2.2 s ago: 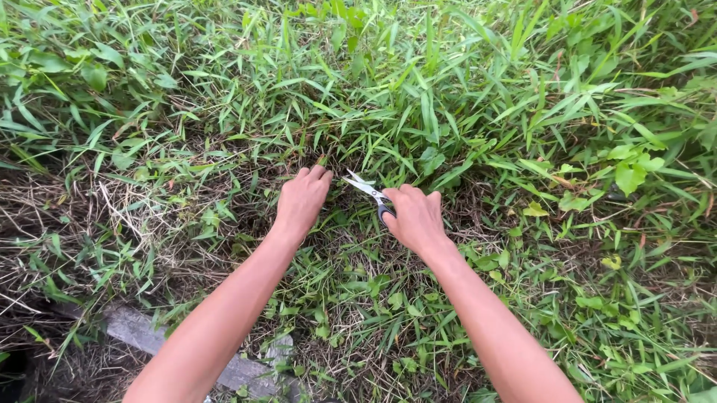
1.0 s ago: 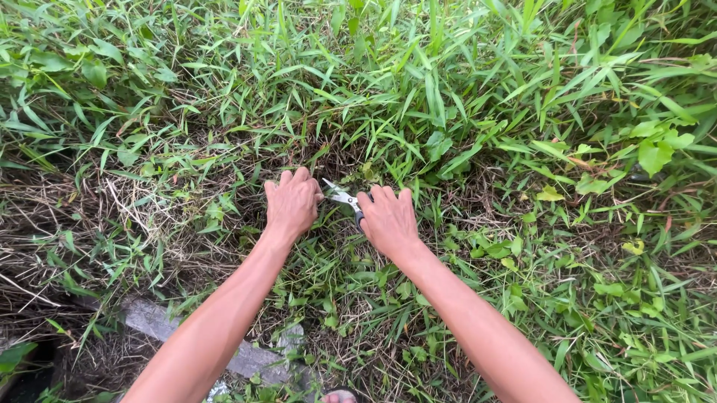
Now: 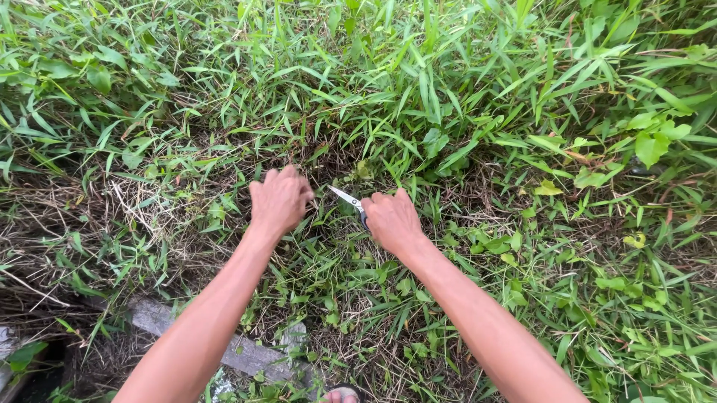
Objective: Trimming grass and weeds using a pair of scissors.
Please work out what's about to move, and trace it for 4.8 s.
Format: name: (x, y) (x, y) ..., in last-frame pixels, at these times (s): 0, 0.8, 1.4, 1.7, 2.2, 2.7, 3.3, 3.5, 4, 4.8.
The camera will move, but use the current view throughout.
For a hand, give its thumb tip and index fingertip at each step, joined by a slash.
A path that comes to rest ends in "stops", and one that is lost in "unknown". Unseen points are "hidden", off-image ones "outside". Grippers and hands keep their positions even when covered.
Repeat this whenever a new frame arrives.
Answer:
black-handled scissors: (357, 205) (366, 141) (354, 142) (395, 192) (477, 216) (497, 242) (443, 229) (435, 223) (439, 221) (456, 234)
left hand: (309, 191)/(305, 194) (327, 140)/(325, 145) (321, 138)/(327, 146) (341, 198)/(334, 188) (369, 192)/(370, 185) (413, 200)/(409, 191) (404, 176)/(407, 173) (401, 183)/(402, 183) (395, 186)/(397, 188) (386, 222)/(381, 220)
right hand: (375, 214)/(369, 204) (389, 152)/(374, 136) (366, 146)/(364, 144) (405, 207)/(405, 186) (486, 240)/(482, 219) (499, 260)/(498, 243) (455, 250)/(451, 230) (448, 245)/(446, 224) (450, 239)/(451, 225) (474, 246)/(471, 232)

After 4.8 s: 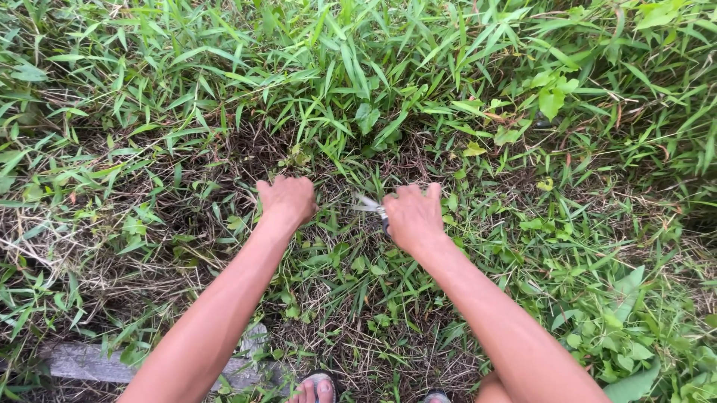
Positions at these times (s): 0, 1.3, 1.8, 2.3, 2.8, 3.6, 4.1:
black-handled scissors: (380, 210) (374, 183) (386, 172) (366, 175) (371, 177) (358, 176) (367, 173)
left hand: (310, 211)/(305, 209) (349, 174)/(344, 180) (347, 143)/(354, 140) (347, 145)/(345, 153) (330, 155)/(327, 164) (328, 162)/(326, 171) (317, 153)/(320, 164)
right hand: (398, 219)/(394, 206) (390, 191)/(383, 187) (396, 191)/(398, 174) (375, 193)/(376, 181) (379, 193)/(381, 181) (363, 186)/(365, 176) (377, 190)/(376, 170)

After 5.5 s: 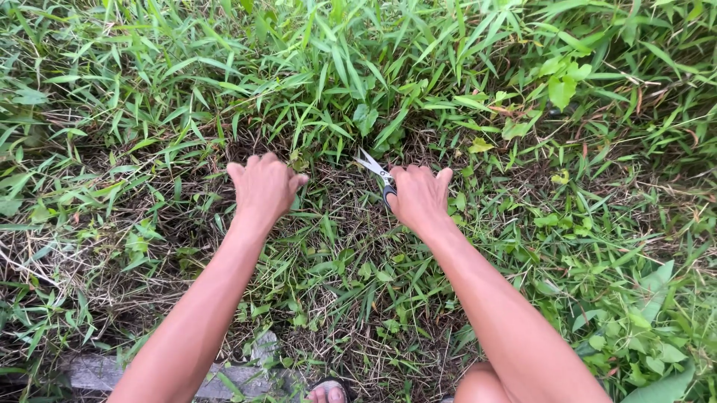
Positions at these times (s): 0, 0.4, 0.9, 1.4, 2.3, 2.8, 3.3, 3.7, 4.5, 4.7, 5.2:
black-handled scissors: (385, 178) (378, 175) (350, 177) (330, 178) (368, 181) (345, 186) (329, 173) (335, 171) (314, 151) (318, 155) (355, 181)
left hand: (304, 175)/(286, 187) (318, 163)/(319, 159) (301, 151)/(299, 157) (296, 158)/(295, 164) (284, 169)/(274, 153) (265, 158)/(268, 162) (270, 146)/(273, 146) (302, 142)/(305, 135) (294, 139)/(301, 143) (290, 136)/(299, 139) (246, 208)/(247, 211)
right hand: (395, 195)/(396, 177) (390, 192)/(389, 176) (363, 193)/(361, 176) (342, 194)/(342, 175) (378, 197)/(379, 181) (357, 202)/(355, 182) (339, 192)/(341, 175) (344, 191)/(346, 176) (328, 165)/(328, 146) (334, 166)/(331, 153) (367, 195)/(364, 178)

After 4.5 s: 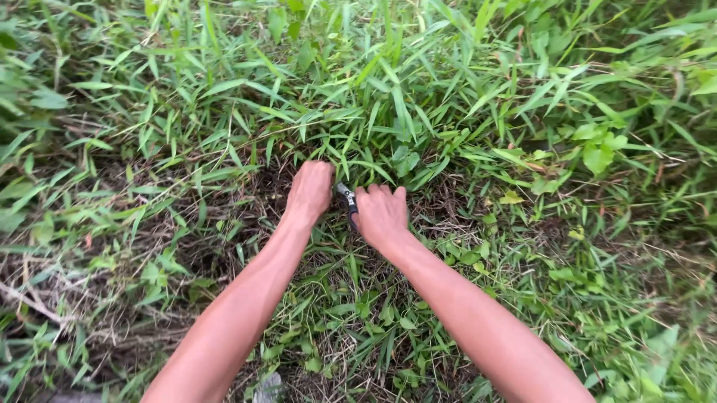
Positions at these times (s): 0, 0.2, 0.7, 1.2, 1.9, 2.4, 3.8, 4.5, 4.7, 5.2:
black-handled scissors: (348, 197) (353, 202) (397, 240) (368, 228) (335, 217) (387, 229) (344, 210) (411, 226) (421, 217) (402, 201)
left hand: (326, 179)/(332, 184) (327, 179)/(334, 183) (285, 261)/(283, 262) (317, 200)/(316, 200) (312, 194)/(311, 198) (311, 202)/(312, 193) (330, 186)/(327, 189) (346, 208)/(347, 209) (385, 197)/(397, 192) (373, 177)/(374, 180)
right hand: (362, 213)/(364, 194) (369, 215)/(366, 201) (410, 257)/(405, 237) (381, 248)/(376, 227) (351, 233)/(348, 220) (395, 250)/(395, 229) (355, 225)/(356, 205) (420, 247)/(416, 228) (429, 237)/(429, 221) (414, 218)/(414, 202)

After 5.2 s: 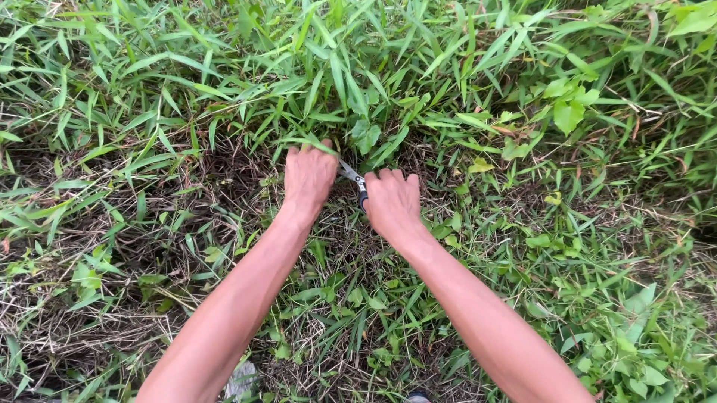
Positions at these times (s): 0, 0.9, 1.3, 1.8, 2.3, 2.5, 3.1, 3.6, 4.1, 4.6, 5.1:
black-handled scissors: (360, 181) (351, 200) (359, 224) (372, 207) (352, 191) (327, 188) (351, 194) (336, 212) (302, 228) (297, 240) (361, 193)
left hand: (326, 158)/(328, 162) (313, 191)/(312, 193) (260, 230)/(256, 236) (320, 177)/(300, 159) (295, 159)/(292, 162) (294, 162)/(291, 168) (283, 212)/(276, 220) (227, 230)/(228, 239) (205, 230)/(206, 237) (191, 237)/(180, 203) (283, 156)/(288, 151)
right hand: (374, 198)/(373, 182) (365, 216)/(364, 200) (365, 245)/(364, 223) (387, 227)/(383, 201) (365, 209)/(363, 188) (338, 204)/(336, 181) (363, 215)/(362, 194) (350, 230)/(344, 208) (315, 238)/(308, 216) (307, 246)/(306, 232) (372, 212)/(370, 191)

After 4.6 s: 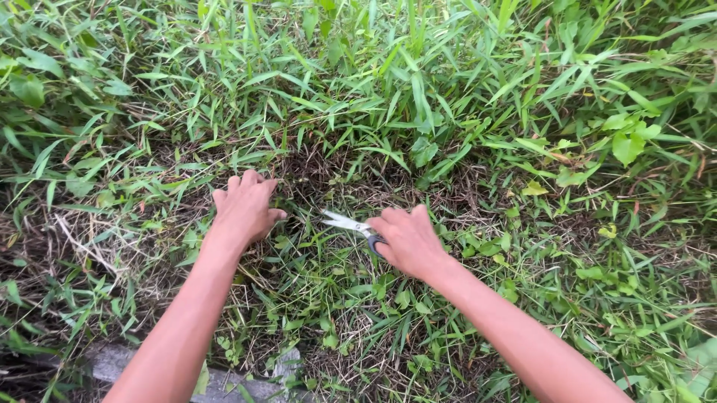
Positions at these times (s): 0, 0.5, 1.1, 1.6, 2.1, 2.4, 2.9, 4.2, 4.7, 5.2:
black-handled scissors: (365, 229) (426, 197) (367, 187) (366, 196) (331, 220) (334, 194) (338, 197) (277, 165) (350, 192) (370, 189)
left hand: (279, 213)/(274, 184) (359, 157)/(363, 153) (343, 158)/(341, 162) (320, 186)/(313, 192) (289, 222)/(287, 217) (275, 199)/(270, 200) (243, 189)/(243, 184) (262, 147)/(253, 157) (305, 229)/(298, 232) (281, 144)/(285, 140)
right hand: (375, 235)/(374, 224) (434, 215)/(434, 196) (382, 200)/(378, 191) (378, 217)/(377, 194) (345, 239)/(339, 218) (343, 215)/(338, 196) (350, 215)/(344, 199) (294, 174)/(289, 168) (363, 213)/(360, 195) (384, 202)/(376, 188)

